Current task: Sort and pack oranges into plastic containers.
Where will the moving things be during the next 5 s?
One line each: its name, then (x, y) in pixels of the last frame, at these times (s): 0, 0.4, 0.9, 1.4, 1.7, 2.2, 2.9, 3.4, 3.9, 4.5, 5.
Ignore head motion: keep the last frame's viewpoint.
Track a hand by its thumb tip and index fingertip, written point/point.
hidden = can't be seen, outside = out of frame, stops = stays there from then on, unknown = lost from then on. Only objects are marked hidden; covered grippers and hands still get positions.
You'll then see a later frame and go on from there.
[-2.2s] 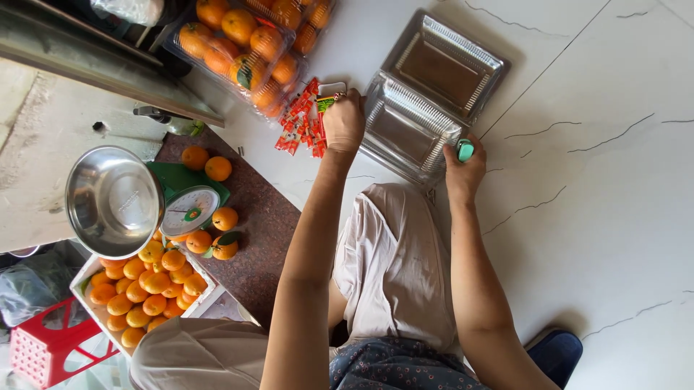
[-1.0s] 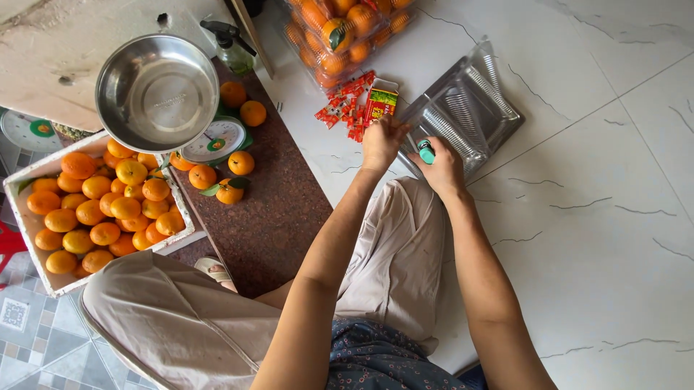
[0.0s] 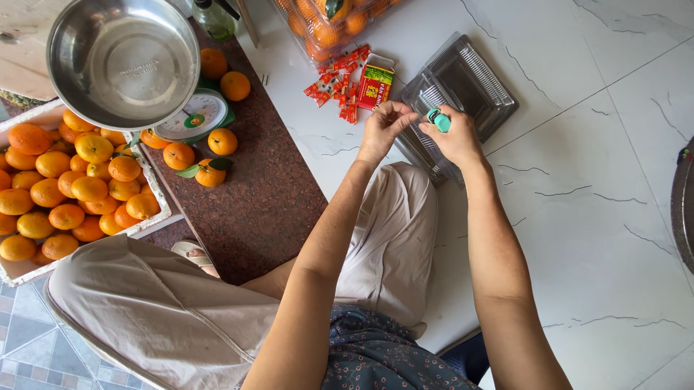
small green stapler: (439, 120) (434, 113) (570, 71) (296, 191) (272, 213) (262, 224) (258, 218) (259, 214) (275, 167) (321, 142) (313, 142)
clear plastic clamshell container: (452, 110) (462, 109) (532, 84) (323, 118) (287, 168) (278, 173) (282, 183) (280, 175) (285, 163) (311, 148) (310, 159)
orange with a leaf: (154, 138) (154, 138) (154, 138) (154, 138) (154, 138) (154, 138) (154, 138) (171, 138) (171, 171) (306, 163) (300, 174)
left hand: (412, 115)/(408, 113) (410, 118)/(407, 114) (394, 126)/(396, 128) (310, 157)/(309, 148) (232, 216)/(225, 211) (241, 178)/(205, 170) (191, 166)/(167, 168) (194, 140)/(162, 130) (155, 178)/(179, 156) (316, 178)/(290, 146) (185, 203)/(158, 206)
right hand: (422, 125)/(429, 119) (420, 118)/(424, 112) (558, 80)/(569, 56) (295, 183)/(279, 173) (274, 210)/(266, 203) (262, 229)/(245, 213) (256, 221)/(240, 205) (255, 222)/(237, 201) (267, 174)/(258, 154) (324, 157)/(323, 134) (311, 157)/(311, 136)

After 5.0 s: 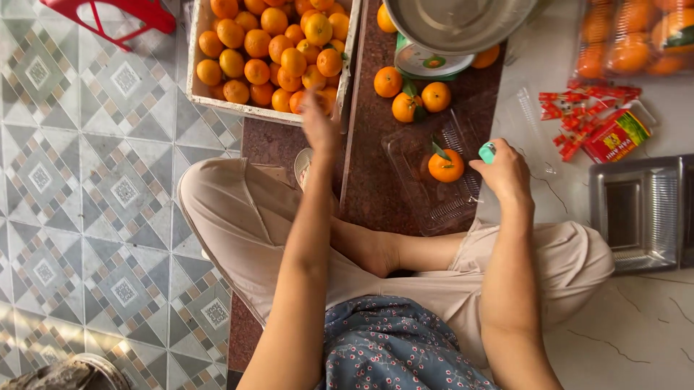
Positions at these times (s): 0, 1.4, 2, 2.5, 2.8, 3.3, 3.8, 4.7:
small green stapler: (487, 153) (454, 166) (459, 181) (459, 180) (469, 185) (466, 187) (462, 180) (449, 173)
left hand: (336, 101)/(317, 84) (397, 151)/(397, 147) (434, 183)/(428, 148) (435, 185)/(428, 149) (441, 195)/(436, 146) (442, 192)/(431, 147) (433, 186)/(425, 146) (410, 188)/(403, 177)
right hand: (472, 163)/(490, 146) (433, 179)/(459, 134) (424, 188)/(460, 143) (425, 188)/(460, 144) (458, 175)/(463, 152) (469, 168)/(458, 158) (445, 173)/(452, 156) (434, 177)/(455, 157)

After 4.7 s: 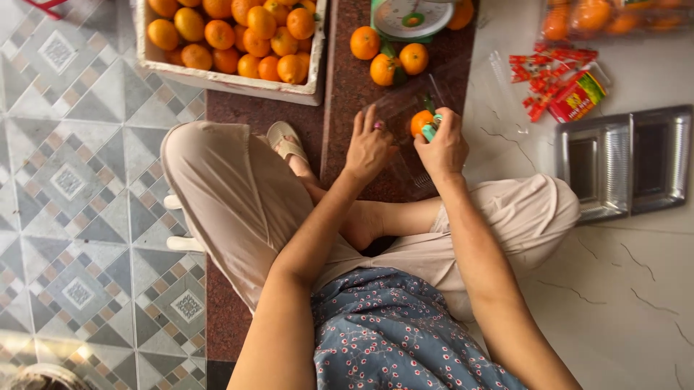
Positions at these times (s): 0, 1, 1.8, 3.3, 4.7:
small green stapler: (432, 128) (454, 106) (453, 103) (456, 113) (465, 118)
clear plastic clamshell container: (439, 125) (433, 119) (433, 119) (433, 119) (444, 107)
orange: hidden hidden (270, 8) (410, 97) (410, 97)
orange: (291, 68) (291, 68) (291, 68) (280, 69) (444, 149)
left hand: (393, 149)/(385, 140) (236, 42)/(218, 8) (286, 27)/outside (293, 82)/(268, 59) (439, 162)/(456, 132)
right hand: (417, 134)/(436, 110) (430, 108)/(453, 82) (435, 101)/(452, 78) (433, 114)/(454, 89) (452, 124)/(470, 110)

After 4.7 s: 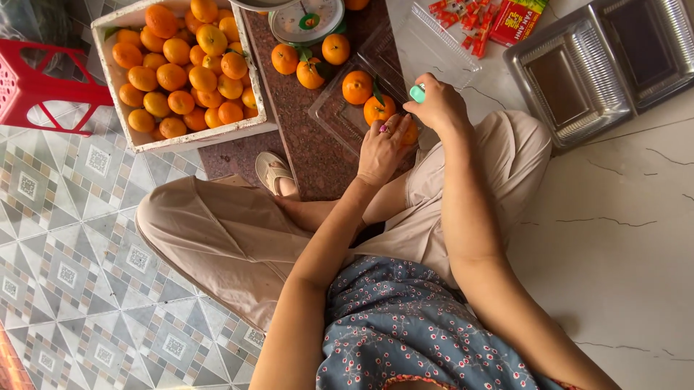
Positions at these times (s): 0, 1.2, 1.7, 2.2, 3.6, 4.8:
small green stapler: (418, 94) (417, 84) (409, 81) (381, 114) (372, 147) (388, 134)
orange: (203, 78) (203, 78) (210, 103) (301, 122) (364, 146) (378, 152)
left hand: (406, 146)/(407, 113) (227, 112)/(191, 92) (209, 97)/(207, 103) (296, 121)/(306, 107) (205, 117)/(203, 108) (208, 114)/(171, 99)
right hand: (406, 105)/(420, 84) (401, 89)/(408, 64) (393, 85)/(399, 58) (368, 120)/(370, 84) (365, 158)/(360, 129) (374, 133)/(375, 116)

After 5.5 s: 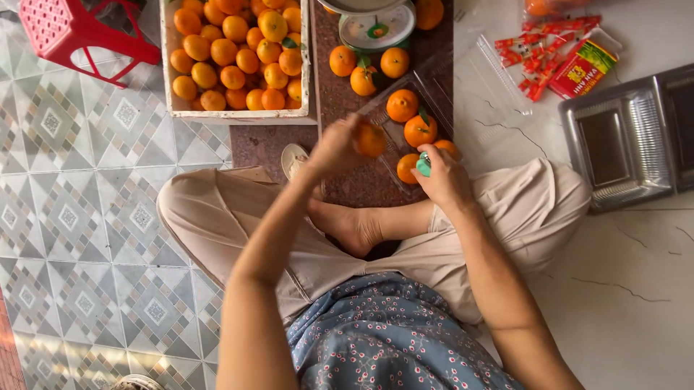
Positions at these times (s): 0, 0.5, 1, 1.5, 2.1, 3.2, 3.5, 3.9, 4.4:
small green stapler: (424, 165) (422, 162) (422, 163) (424, 159) (483, 138) (489, 153) (513, 143) (573, 73) (513, 56)
orange: (369, 140) (394, 142) (397, 144) (396, 153) stops
orange: (213, 101) (213, 101) (213, 101) (213, 101) (210, 92) (373, 126) (378, 131) stops
left hand: (372, 158)/(367, 121) (394, 158)/(393, 120) (397, 162)/(394, 129) (386, 150)/(380, 116) (215, 92)/(209, 90) (378, 145)/(369, 109) (369, 143)/(367, 107) (371, 141)/(365, 106) (376, 142)/(366, 108)
right hand: (413, 169)/(421, 147) (413, 170)/(419, 145) (413, 173)/(418, 145) (414, 167)/(419, 141) (472, 123)/(491, 109) (480, 135)/(496, 123) (499, 127)/(516, 116) (552, 68)/(574, 56) (518, 61)/(519, 48)

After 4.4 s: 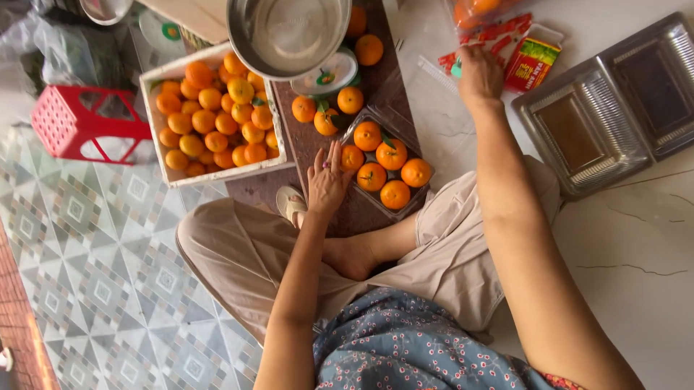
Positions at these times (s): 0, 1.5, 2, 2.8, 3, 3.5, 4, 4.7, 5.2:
small green stapler: (458, 68) (403, 139) (479, 82) (460, 106) (402, 174) (372, 220) (427, 170) (448, 147) (409, 159)
clear plastic clamshell container: (399, 143) (399, 143) (412, 137) (390, 152) (370, 175) (387, 169) (384, 172) (375, 153) (349, 161)
left hand: (351, 173)/(334, 145) (342, 162)/(334, 147) (376, 169)/(387, 148) (367, 146)/(365, 133) (313, 156)/(305, 149) (361, 170)/(338, 150) (357, 180)/(339, 172) (347, 169)/(327, 158) (335, 182)/(334, 191)
right hand: (465, 71)/(461, 60) (412, 144)/(405, 135) (464, 87)/(479, 73) (456, 112)/(463, 94) (409, 171)/(407, 162) (380, 212)/(374, 204) (409, 187)/(445, 139) (429, 141)/(444, 136) (393, 161)/(398, 161)

